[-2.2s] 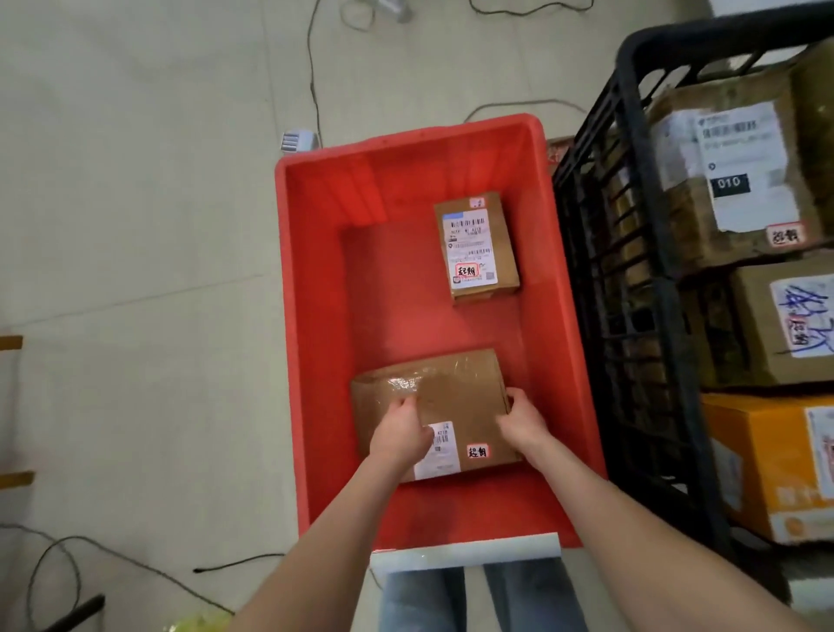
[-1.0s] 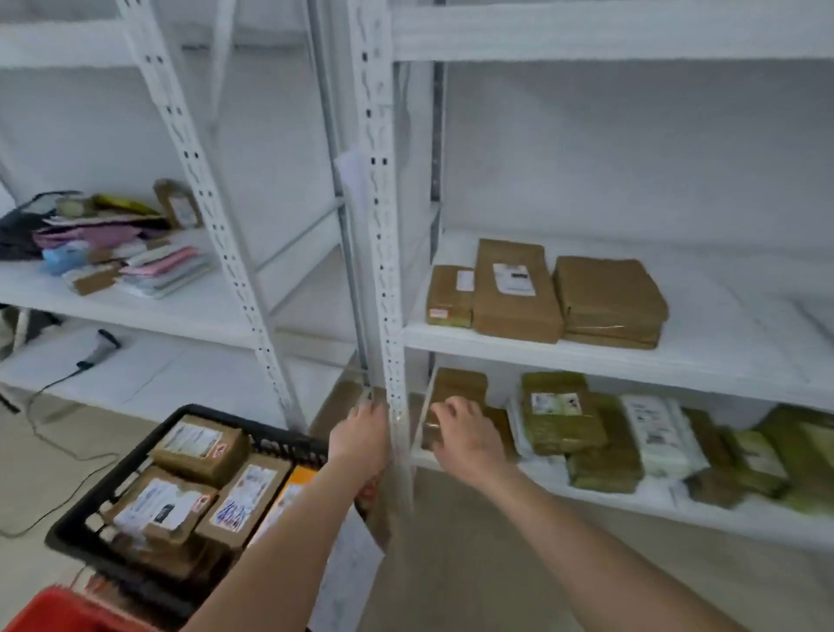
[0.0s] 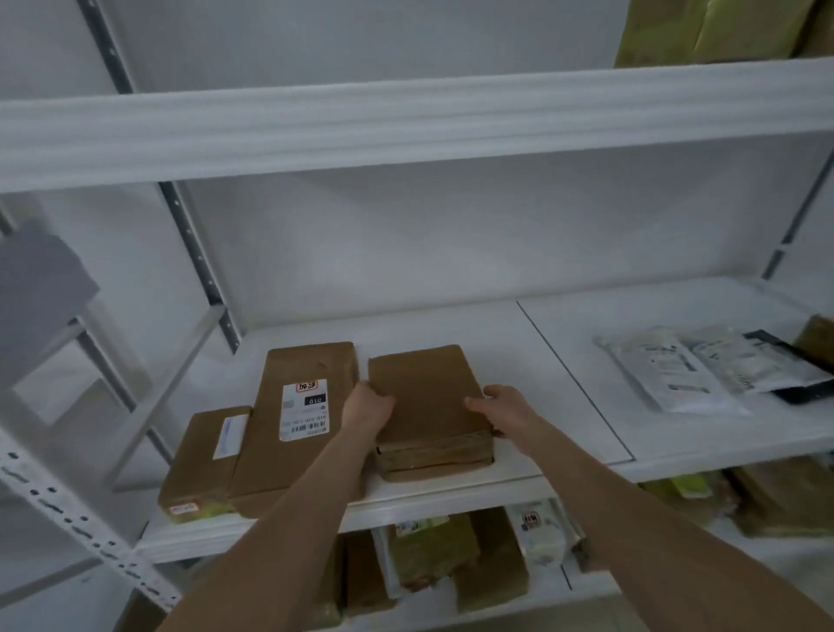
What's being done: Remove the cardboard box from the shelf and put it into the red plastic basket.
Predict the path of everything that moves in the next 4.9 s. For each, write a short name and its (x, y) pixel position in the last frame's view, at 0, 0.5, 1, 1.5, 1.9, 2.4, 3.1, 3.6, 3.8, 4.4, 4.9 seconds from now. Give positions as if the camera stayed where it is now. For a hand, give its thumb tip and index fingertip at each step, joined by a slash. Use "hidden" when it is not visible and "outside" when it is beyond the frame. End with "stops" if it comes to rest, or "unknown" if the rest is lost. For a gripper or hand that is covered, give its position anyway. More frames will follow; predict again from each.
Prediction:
brown box with yellow-cornered white label: (429, 409) (504, 339) (542, 342) (549, 327) (543, 380) (507, 343) (500, 383) (350, 566) outside hidden hidden
left hand: (392, 399)/(375, 390) (431, 352)/(447, 326) (473, 311)/(482, 346) (487, 344)/(487, 348) (478, 317)/(431, 311) (475, 347)/(463, 357) (443, 407)/(425, 393) (264, 620)/outside outside unknown
right hand: (462, 399)/(486, 388) (560, 352)/(548, 356) (605, 383)/(591, 346) (602, 343)/(593, 341) (604, 360)/(585, 349) (583, 360)/(579, 371) (527, 409)/(523, 382) (397, 539)/(388, 507) outside unknown

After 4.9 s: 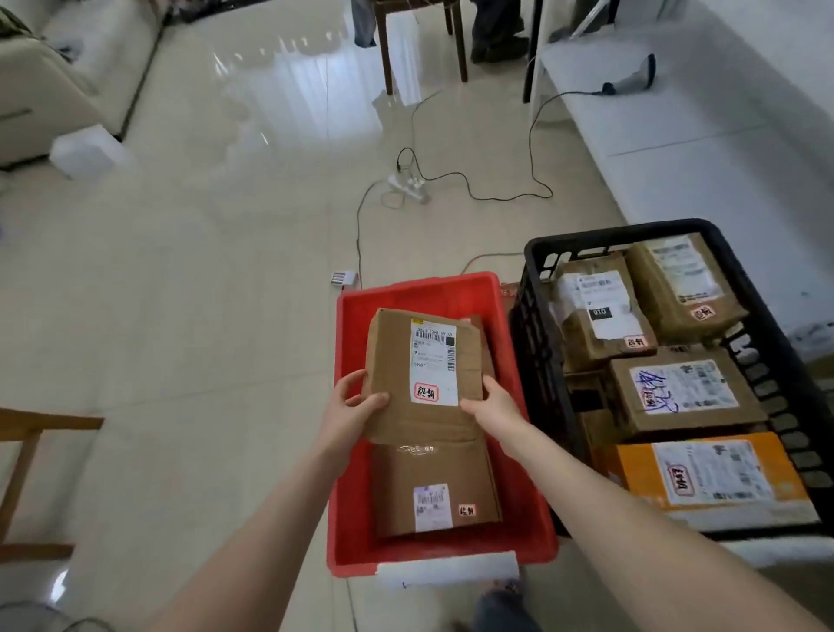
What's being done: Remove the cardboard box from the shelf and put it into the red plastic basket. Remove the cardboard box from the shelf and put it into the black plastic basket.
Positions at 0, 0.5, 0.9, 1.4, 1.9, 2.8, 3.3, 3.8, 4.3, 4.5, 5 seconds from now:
brown box with yellow-cornered white label: (424, 375) (405, 362) (410, 368) (403, 364) stops
left hand: (388, 395)/(370, 371) (398, 367)/(375, 348) (381, 371)/(368, 354) (401, 382)/(396, 358) (509, 340)/(533, 291) unknown
right hand: (461, 402)/(465, 376) (429, 399)/(444, 370) (441, 398)/(440, 366) (453, 394)/(451, 361) (573, 371)/(581, 320) unknown

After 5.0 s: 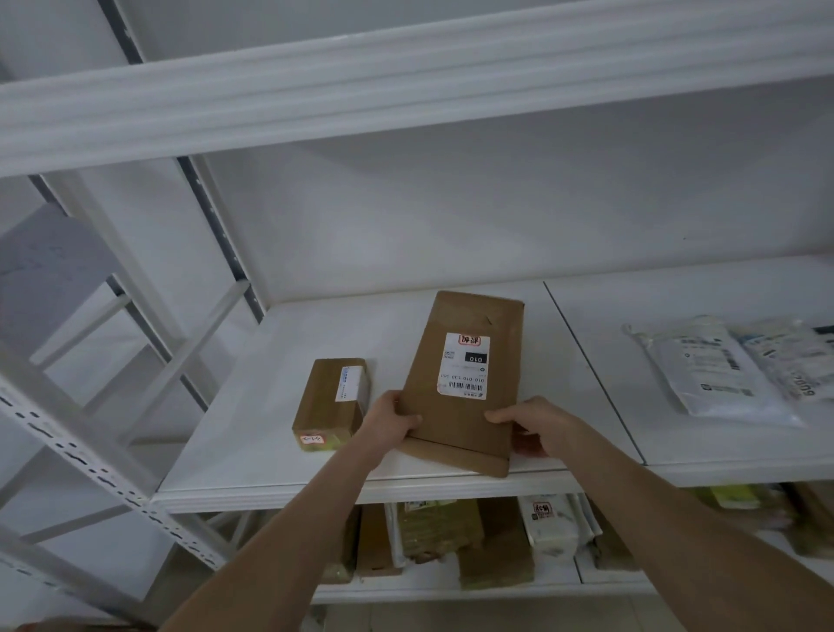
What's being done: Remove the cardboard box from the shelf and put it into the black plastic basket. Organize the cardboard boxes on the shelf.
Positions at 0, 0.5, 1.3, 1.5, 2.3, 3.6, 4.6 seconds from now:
long cardboard box with 010 label: (463, 381) (431, 299) (473, 312) (441, 355) outside outside outside
left hand: (418, 419)/(406, 398) (408, 300)/(397, 222) (422, 347)/(399, 331) (390, 407)/(370, 383) outside outside outside/(53, 614)
right hand: (480, 423)/(494, 419) (487, 330)/(497, 292) (494, 355)/(496, 338) (468, 392)/(467, 376) outside outside (95, 604)/(110, 560)

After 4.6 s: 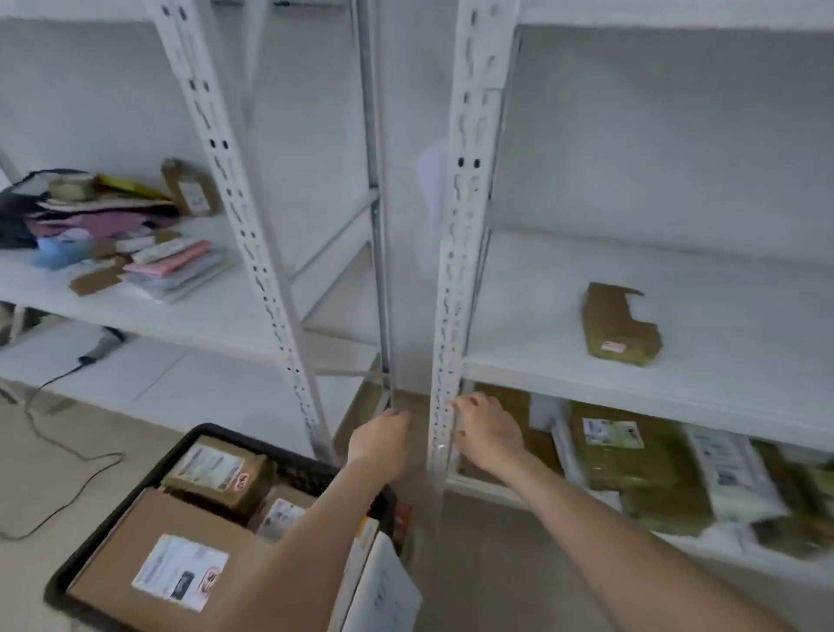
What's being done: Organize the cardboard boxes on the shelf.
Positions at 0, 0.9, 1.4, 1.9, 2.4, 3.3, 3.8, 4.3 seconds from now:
small yellow-taped box: (620, 323) (645, 310) (811, 310) outside (828, 339) (783, 349) stops
left hand: (396, 436)/(407, 421) (623, 321)/(617, 307) (768, 265)/(775, 285) outside outside/(796, 325) outside outside outside
right hand: (453, 423)/(450, 395) (674, 332)/(667, 321) outside outside outside outside outside outside

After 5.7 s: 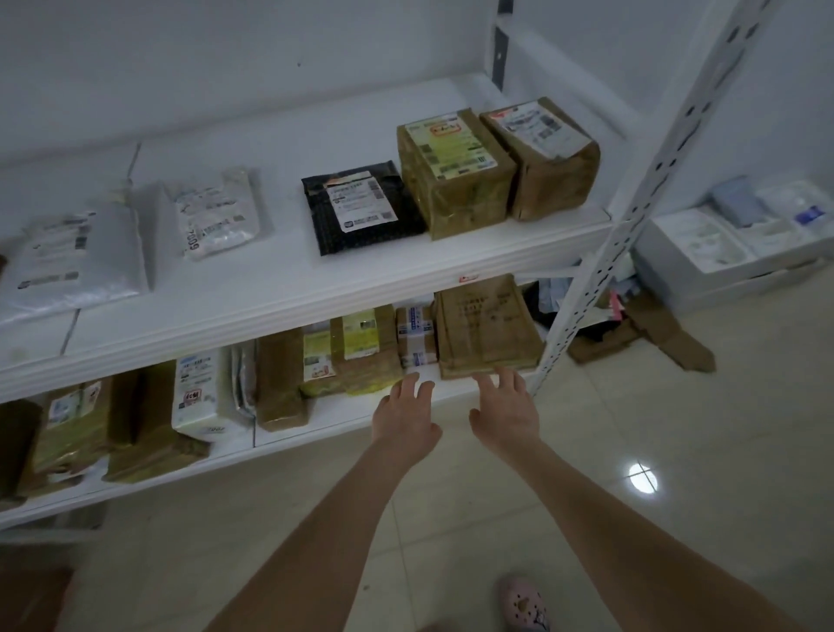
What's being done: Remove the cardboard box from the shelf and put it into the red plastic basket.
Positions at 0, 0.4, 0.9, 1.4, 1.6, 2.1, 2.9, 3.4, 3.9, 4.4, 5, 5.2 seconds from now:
large taped carton with printed text: (485, 326) (485, 326) (483, 320) (490, 369) (492, 385) (479, 396) (454, 391) (428, 417) (412, 421) (402, 460) (395, 478) (364, 436)
left hand: (430, 420)/(428, 378) (469, 383)/(453, 357) (454, 347)/(439, 337) (452, 380)/(426, 378) (456, 392)/(438, 385) (419, 418)/(421, 409) (371, 435)/(375, 414) (332, 401)/(348, 411) (337, 464)/(334, 431) (374, 432)/(329, 351) (364, 478)/(314, 440) (322, 475)/(283, 465)
right hand: (477, 405)/(479, 370) (505, 378)/(506, 349) (493, 339)/(507, 315) (510, 385)/(541, 366) (521, 390)/(537, 389) (539, 396)/(535, 394) (524, 383)/(507, 398) (505, 411)/(480, 387) (482, 429)/(475, 415) (437, 403)/(424, 393) (398, 415)/(375, 351) (422, 437)/(442, 379)

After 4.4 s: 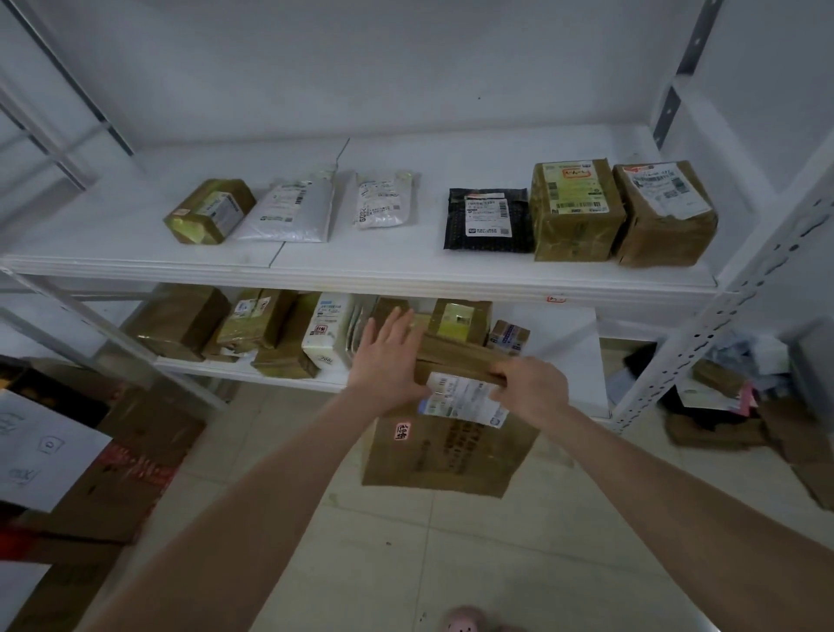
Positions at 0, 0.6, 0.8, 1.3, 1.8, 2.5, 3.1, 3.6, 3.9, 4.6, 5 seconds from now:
large taped carton with printed text: (450, 414) (440, 425) (429, 389) (420, 391) (346, 406) (90, 440) outside outside outside outside outside
left hand: (437, 385)/(426, 316) (419, 413)/(394, 378) (392, 397)/(368, 385) (366, 419)/(357, 395) (302, 447)/(279, 403) (76, 494)/(43, 457) outside outside outside outside outside
right hand: (492, 385)/(485, 376) (458, 380)/(458, 328) (471, 405)/(505, 373) (463, 413)/(484, 380) (402, 415)/(428, 376) (179, 436)/(213, 396) (25, 423)/(50, 393) outside outside outside outside

